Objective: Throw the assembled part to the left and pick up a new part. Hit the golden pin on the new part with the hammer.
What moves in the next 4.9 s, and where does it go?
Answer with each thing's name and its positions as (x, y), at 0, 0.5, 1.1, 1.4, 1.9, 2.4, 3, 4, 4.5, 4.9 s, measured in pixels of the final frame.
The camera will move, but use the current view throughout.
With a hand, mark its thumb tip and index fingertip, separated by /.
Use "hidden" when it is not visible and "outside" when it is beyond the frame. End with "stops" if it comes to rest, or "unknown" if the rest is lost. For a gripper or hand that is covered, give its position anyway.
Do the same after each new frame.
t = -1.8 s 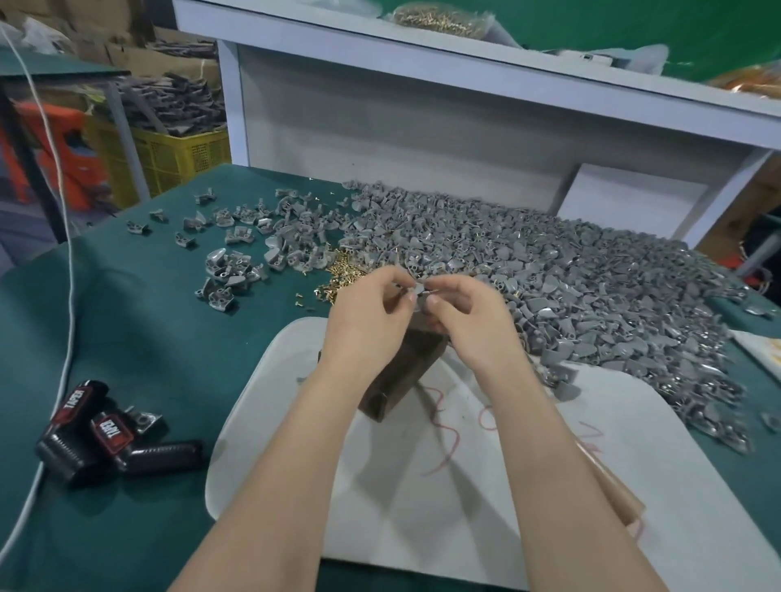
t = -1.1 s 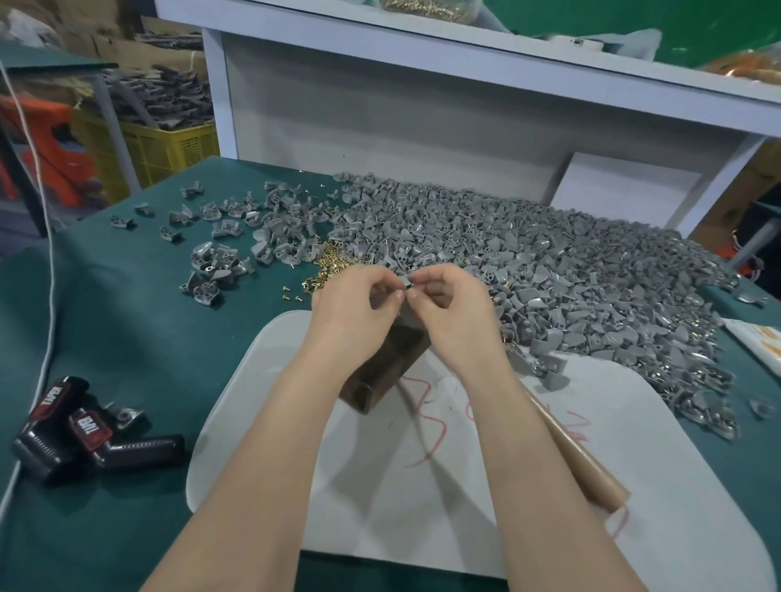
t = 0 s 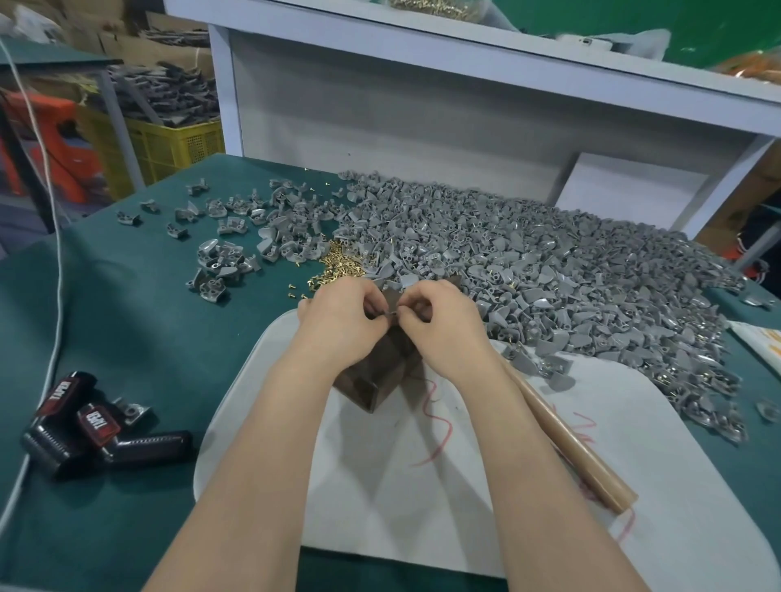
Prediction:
wooden-handled hammer: (520, 386) (520, 386) (520, 386) (490, 357) (485, 278) (412, 265) stops
right hand: (401, 308)/(395, 308) (400, 306)/(394, 310) (405, 300)/(399, 302) (439, 297)/(452, 309) (476, 282)/(472, 231) (392, 306)/(390, 298) (395, 300)/(388, 305) (394, 299)/(389, 302) stops

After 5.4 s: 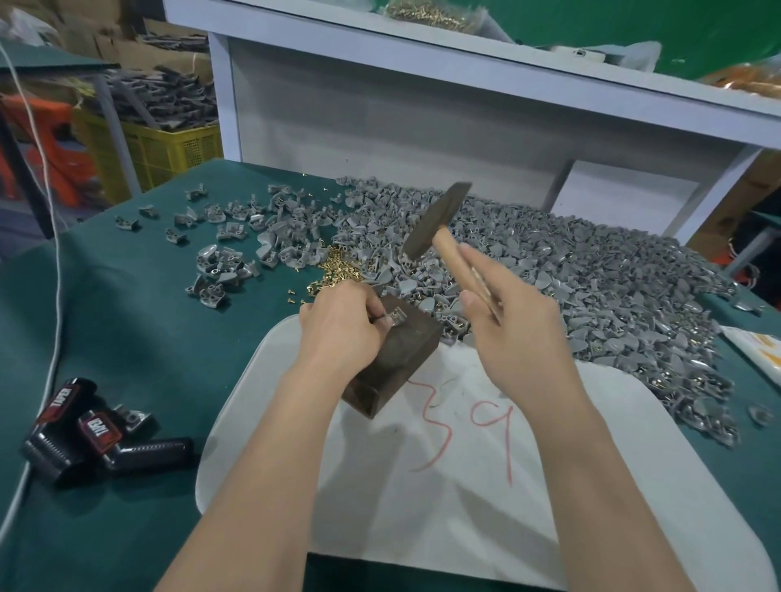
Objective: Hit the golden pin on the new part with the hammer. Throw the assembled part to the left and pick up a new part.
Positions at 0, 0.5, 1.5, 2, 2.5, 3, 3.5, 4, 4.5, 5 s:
wooden-handled hammer: (473, 281) (456, 330) (472, 365) stops
small grey metal part: hidden hidden hidden hidden (275, 251) (309, 244) (306, 236) (308, 239) (388, 270) (395, 315)
left hand: (388, 315)/(388, 320) (388, 315)/(387, 320) (392, 302)/(398, 305) (242, 249)/(233, 219) (244, 251)/(231, 222) (321, 248)/(311, 232) (310, 236)/(307, 216) (304, 240)/(308, 221) (371, 256)/(370, 253) (399, 309)/(384, 311)
right hand: (468, 291)/(458, 238) (447, 334)/(410, 295) (413, 299)/(413, 283) (284, 276)/(276, 260) (274, 250)/(277, 247) (328, 280)/(326, 277) (311, 283)/(308, 284) (328, 274)/(327, 279) (412, 282)/(402, 280) (437, 305)/(431, 300)

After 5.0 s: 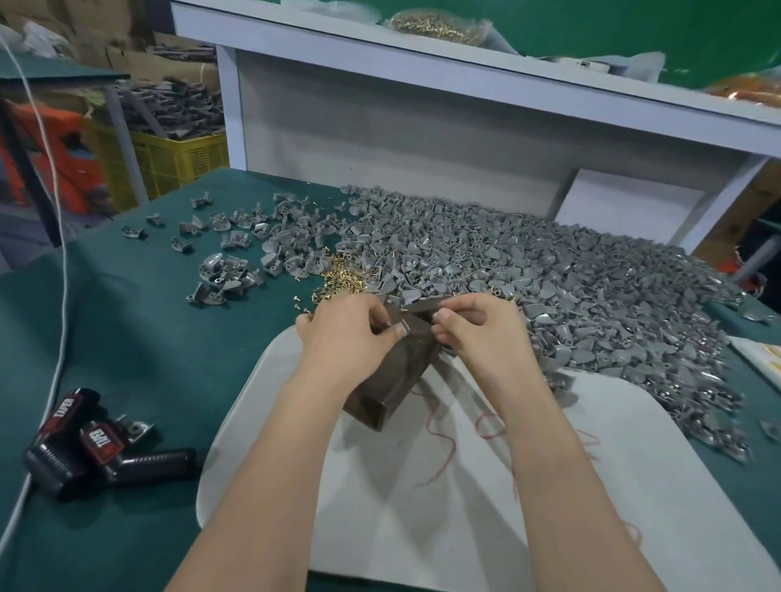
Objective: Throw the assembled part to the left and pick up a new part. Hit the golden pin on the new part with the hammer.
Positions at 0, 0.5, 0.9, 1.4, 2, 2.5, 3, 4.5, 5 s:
wooden-handled hammer: (482, 378) (482, 378) (487, 383) (491, 387) (479, 300) (450, 336) (465, 307) (499, 398) (499, 398)
left hand: (403, 319)/(388, 321) (391, 323)/(390, 328) (390, 323)/(389, 327) (393, 325)/(393, 328) (388, 323)/(387, 325) (386, 323)/(384, 327) (383, 322)/(385, 326) (205, 269)/(185, 250) (247, 260)/(226, 236)
right hand: (441, 315)/(435, 310) (402, 321)/(398, 324) (406, 312)/(399, 308) (452, 328)/(467, 335) (473, 303)/(466, 257) (444, 325)/(418, 278) (458, 309)/(453, 272) unknown

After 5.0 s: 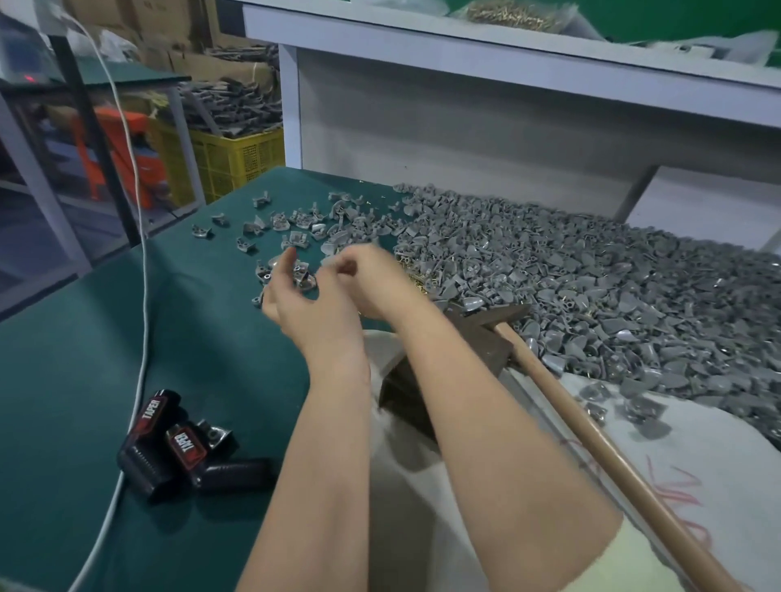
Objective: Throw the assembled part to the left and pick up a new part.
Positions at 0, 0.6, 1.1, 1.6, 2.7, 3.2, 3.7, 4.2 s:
small grey metal part: (327, 262) (344, 255) (367, 248) (491, 321) (475, 344) (469, 341) stops
left hand: (318, 267)/(298, 242) (348, 260)/(341, 250) (372, 246)/(368, 250) (477, 328)/(491, 320) (460, 341)/(472, 338) (459, 340)/(466, 341) stops
right hand: (336, 276)/(325, 276) (374, 304)/(372, 305) (405, 263)/(396, 264) (511, 328)/(502, 310) (482, 328)/(479, 324) (471, 335)/(469, 336) (477, 335)/(470, 336) (483, 330)/(472, 329)

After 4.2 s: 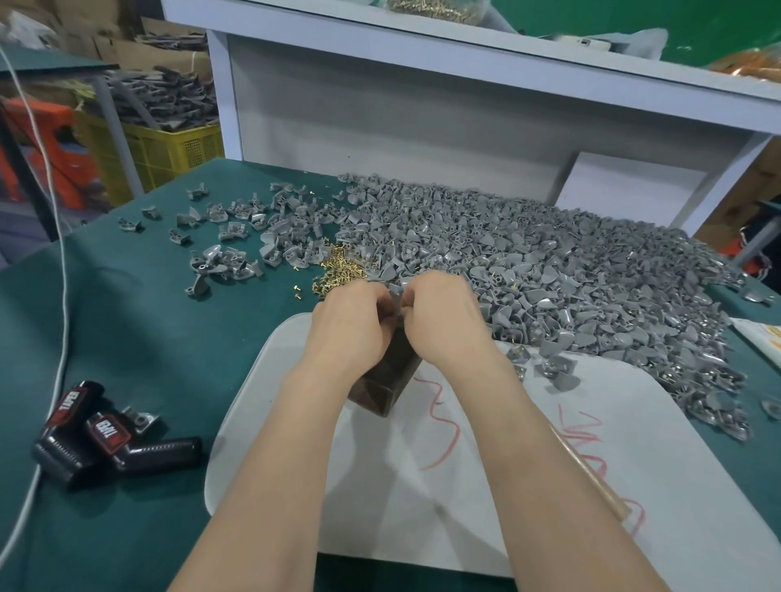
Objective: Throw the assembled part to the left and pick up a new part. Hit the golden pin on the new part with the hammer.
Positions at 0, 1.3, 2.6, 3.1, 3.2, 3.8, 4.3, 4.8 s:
wooden-handled hammer: (567, 449) (567, 449) (488, 360) (493, 274) (470, 302) (467, 324) (477, 350) (502, 364)
left hand: (389, 311)/(397, 312) (387, 312)/(389, 313) (388, 312)/(391, 315) (388, 313)/(392, 319) (389, 312)/(390, 318) (381, 313)/(389, 319) (388, 306)/(391, 310) (295, 256)/(295, 238)
right hand: (413, 304)/(404, 304) (400, 305)/(398, 307) (450, 315)/(470, 333) (494, 287)/(491, 229) (470, 311)/(445, 253) (464, 322)/(441, 264) (449, 314)/(456, 309) (425, 252)/(442, 209)

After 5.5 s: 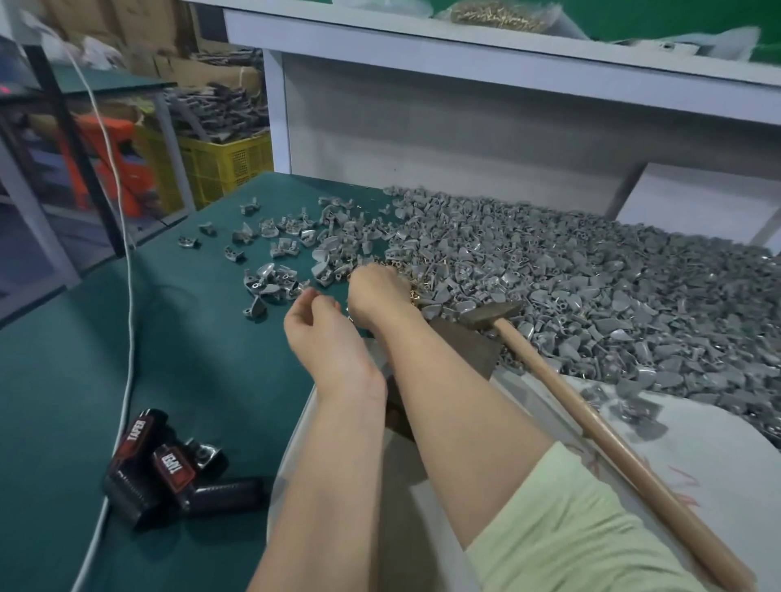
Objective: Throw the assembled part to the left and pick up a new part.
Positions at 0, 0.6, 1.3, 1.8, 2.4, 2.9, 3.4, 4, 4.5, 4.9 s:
small grey metal part: hidden hidden hidden hidden (364, 292) (373, 277) (450, 289) (457, 343) (454, 345) (452, 338)
bunch of golden pins: hidden (417, 282) (406, 303) (398, 302) hidden hidden hidden hidden hidden hidden
left hand: (324, 304)/(316, 286) (417, 291)/(422, 274) (427, 288)/(435, 281) (425, 279)/(438, 271) (375, 291)/(381, 272) (383, 279)/(378, 257) (448, 295)/(455, 276) (457, 344)/(452, 336) (438, 343)/(449, 346) (442, 343)/(449, 340)
right hand: (364, 294)/(361, 285) (436, 266)/(417, 276) (521, 386)/(514, 363) (495, 307)/(497, 315) (403, 276)/(396, 285) (406, 296)/(404, 301) (473, 280)/(459, 278) (466, 339)/(457, 340) (462, 335)/(456, 338) (470, 329)/(457, 323)

